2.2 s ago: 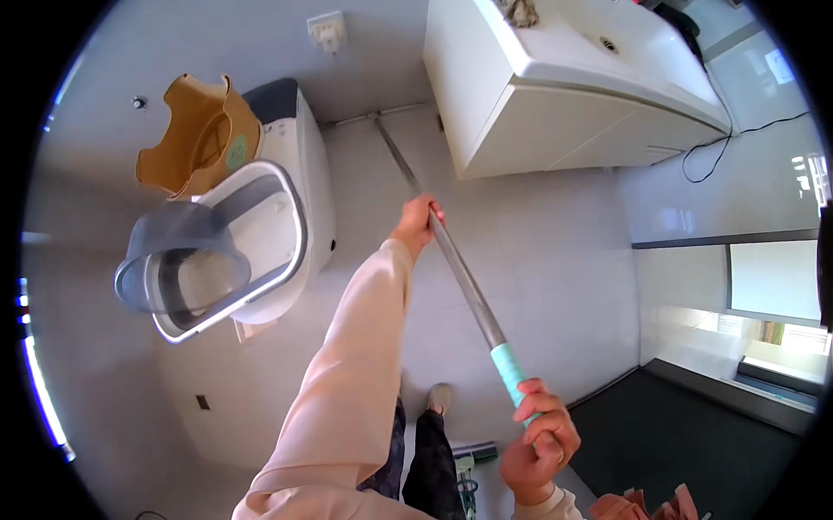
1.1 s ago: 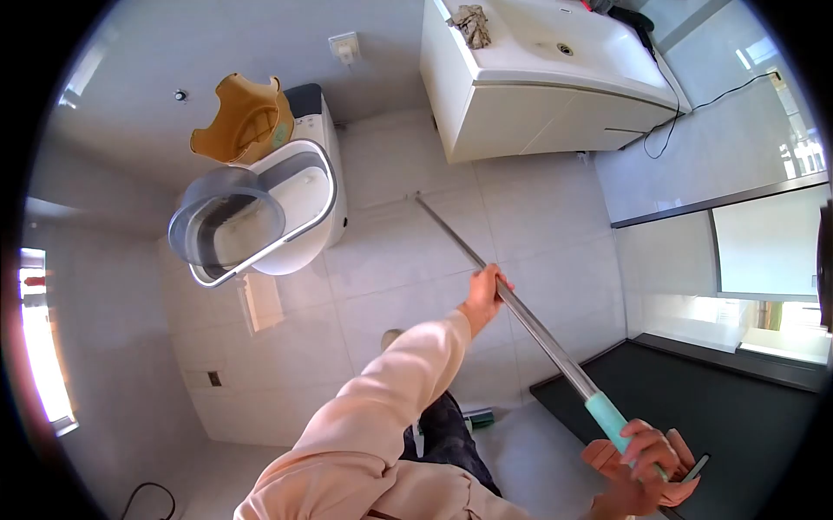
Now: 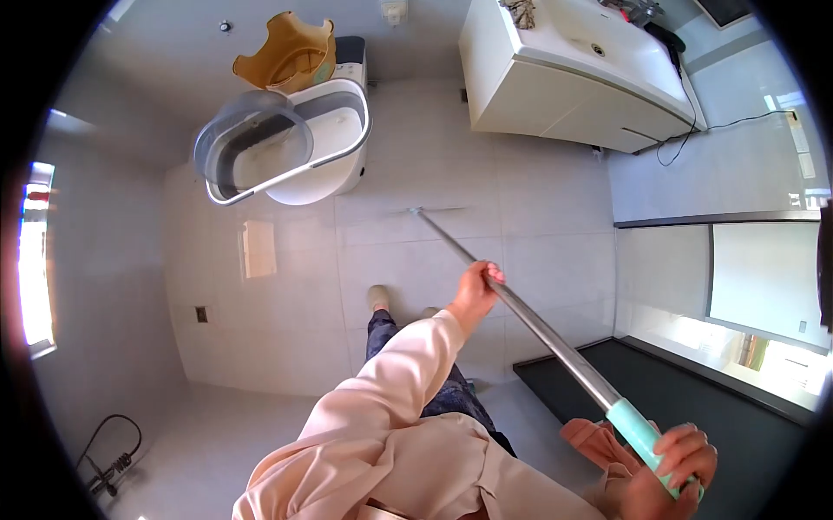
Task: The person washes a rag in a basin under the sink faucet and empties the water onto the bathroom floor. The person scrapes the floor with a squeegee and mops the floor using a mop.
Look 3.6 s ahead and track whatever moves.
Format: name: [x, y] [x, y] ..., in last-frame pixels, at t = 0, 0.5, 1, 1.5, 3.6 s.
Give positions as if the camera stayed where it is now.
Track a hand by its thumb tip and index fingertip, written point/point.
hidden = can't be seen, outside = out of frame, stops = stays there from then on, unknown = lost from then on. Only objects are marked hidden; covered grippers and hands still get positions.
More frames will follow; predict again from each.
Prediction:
long metal floor squeegee with mint grip: [500, 289] [423, 289] [210, 335] [201, 358] [353, 349]
left hand: [487, 260]/[489, 266] [463, 259]/[461, 261] [285, 297]/[282, 299] [260, 322]/[263, 319] [390, 342]/[385, 347]
right hand: [667, 461]/[676, 472] [351, 500]/[377, 491] [121, 461]/[123, 461] [139, 469]/[138, 469] [499, 470]/[522, 464]

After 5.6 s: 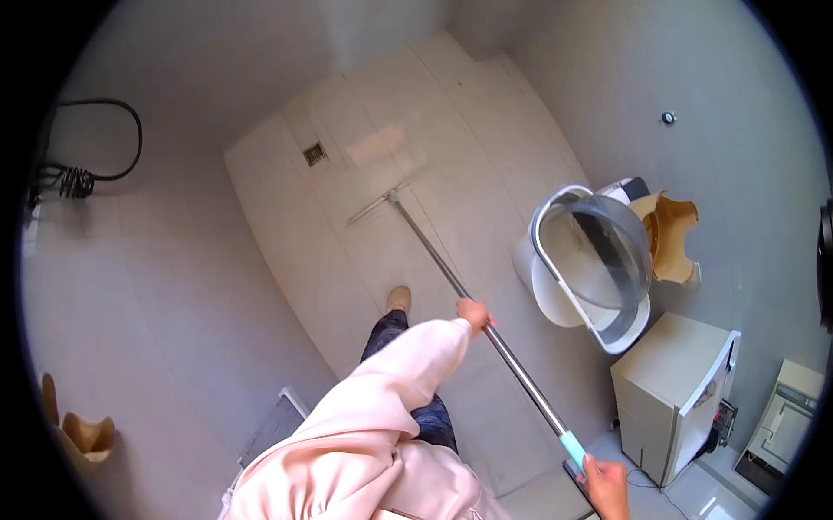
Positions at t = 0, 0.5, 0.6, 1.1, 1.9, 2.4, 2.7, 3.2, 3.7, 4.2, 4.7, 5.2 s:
long metal floor squeegee with mint grip: [469, 300] [463, 264] [480, 290] [505, 215] [583, 54] [552, 4] outside outside [605, 58] [623, 72] [610, 111] [546, 128]
left hand: [479, 306]/[479, 306] [468, 272]/[470, 279] [494, 310]/[495, 315] [520, 250]/[521, 257] [567, 92]/[564, 97] [547, 47]/[544, 45] [528, 44]/[523, 43] [546, 50]/[537, 49] [590, 102]/[586, 99] [588, 121]/[583, 117] [593, 149]/[592, 146] [534, 170]/[533, 167]
right hand: [590, 462]/[587, 482] [588, 438]/[583, 455] [585, 485]/[582, 501] [646, 392]/[641, 418] [671, 53]/[681, 64] outside outside unknown

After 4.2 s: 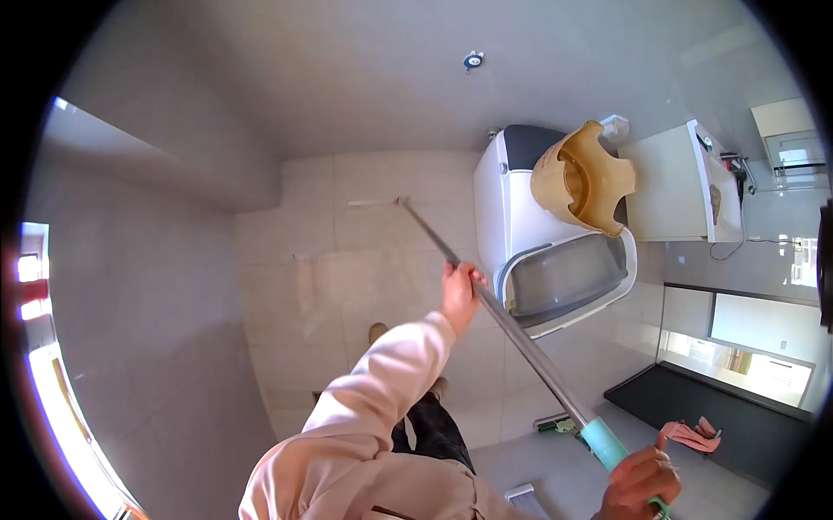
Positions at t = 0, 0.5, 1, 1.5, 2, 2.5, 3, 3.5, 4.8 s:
long metal floor squeegee with mint grip: [482, 291] [490, 277] [487, 391] [517, 466] [500, 462] [430, 512] [425, 477] [399, 468] [233, 447]
left hand: [470, 273]/[462, 272] [485, 245]/[480, 243] [480, 335]/[476, 332] [496, 405]/[493, 401] [506, 407]/[499, 394] [422, 447]/[413, 443] [422, 399]/[410, 387] [406, 401]/[399, 394] [270, 381]/[266, 379]
right hand: [655, 493]/[634, 493] [557, 440]/[552, 443] outside outside outside outside outside outside outside

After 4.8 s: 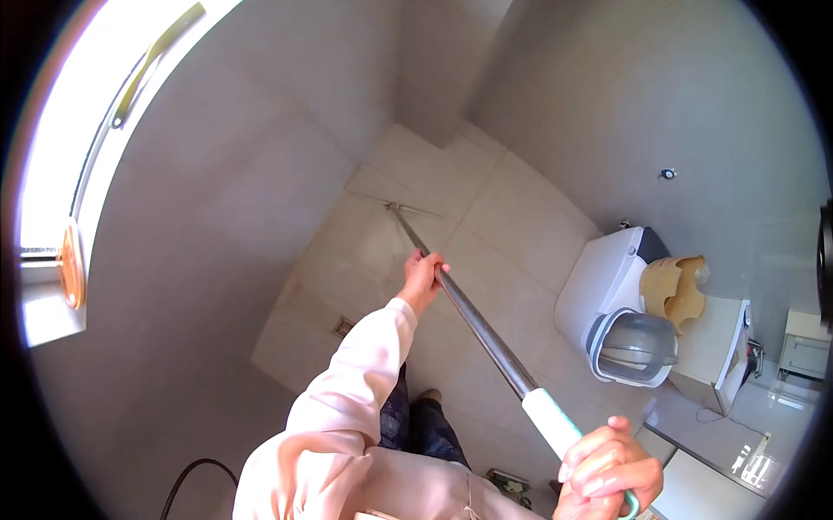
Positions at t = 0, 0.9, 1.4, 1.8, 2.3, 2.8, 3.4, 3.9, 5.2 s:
long metal floor squeegee with mint grip: [445, 281] [458, 322] [684, 507] [549, 428] [380, 295] [458, 426] outside outside [379, 298]
left hand: [442, 259]/[435, 256] [458, 289]/[459, 292] [720, 507]/[714, 503] unknown
right hand: [607, 480]/[607, 480] [679, 464]/[689, 448] unknown

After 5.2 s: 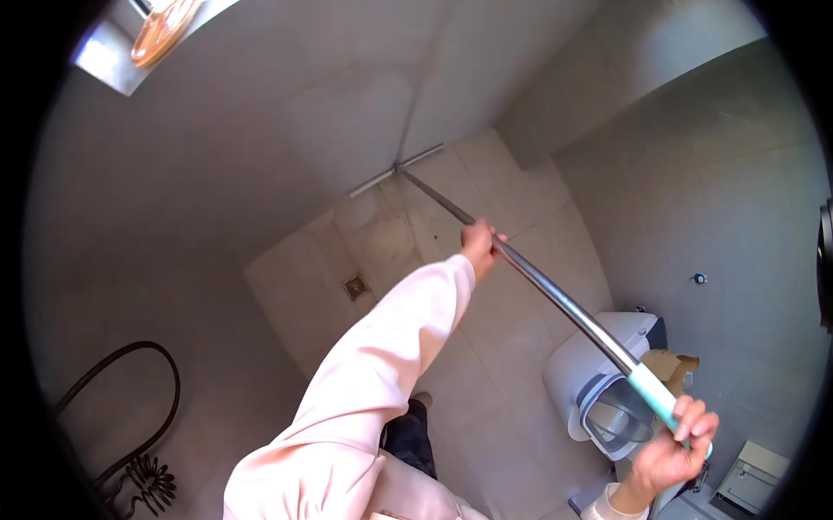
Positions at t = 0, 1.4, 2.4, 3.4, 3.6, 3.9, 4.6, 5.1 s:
long metal floor squeegee with mint grip: [502, 248] [589, 201] [493, 295] [337, 465] [363, 480] [470, 499] [409, 501] [327, 502]
left hand: [477, 225]/[482, 229] [553, 198]/[557, 202] [493, 257]/[489, 255] [366, 372]/[361, 372] [377, 384]/[373, 386] [472, 412]/[461, 391] [426, 418]/[423, 404] [353, 404]/[351, 409]
right hand: [696, 440]/[690, 446] [738, 289]/[737, 295] [523, 515]/[518, 506] outside outside outside outside unknown

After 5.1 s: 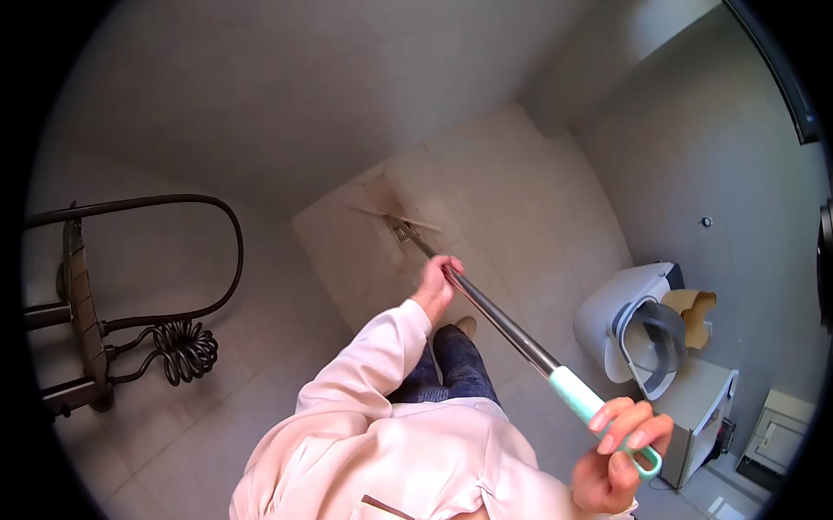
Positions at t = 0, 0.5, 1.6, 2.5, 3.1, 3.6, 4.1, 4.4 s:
long metal floor squeegee with mint grip: [459, 279] [416, 225] [373, 177] [448, 204] [478, 204] [470, 378] [445, 349] [445, 231]
left hand: [448, 255]/[446, 259] [410, 216]/[410, 217] [358, 206]/[360, 208] [424, 222]/[431, 221] [459, 207]/[462, 207] [459, 356]/[464, 359] [444, 353]/[447, 352] [432, 236]/[430, 238]
right hand: [634, 447]/[622, 453] [532, 318]/[531, 333] [494, 74]/[506, 94] [597, 79]/[608, 92] [645, 87]/[662, 104] [534, 262]/[539, 268] [450, 284]/[465, 280] [488, 73]/[505, 79]

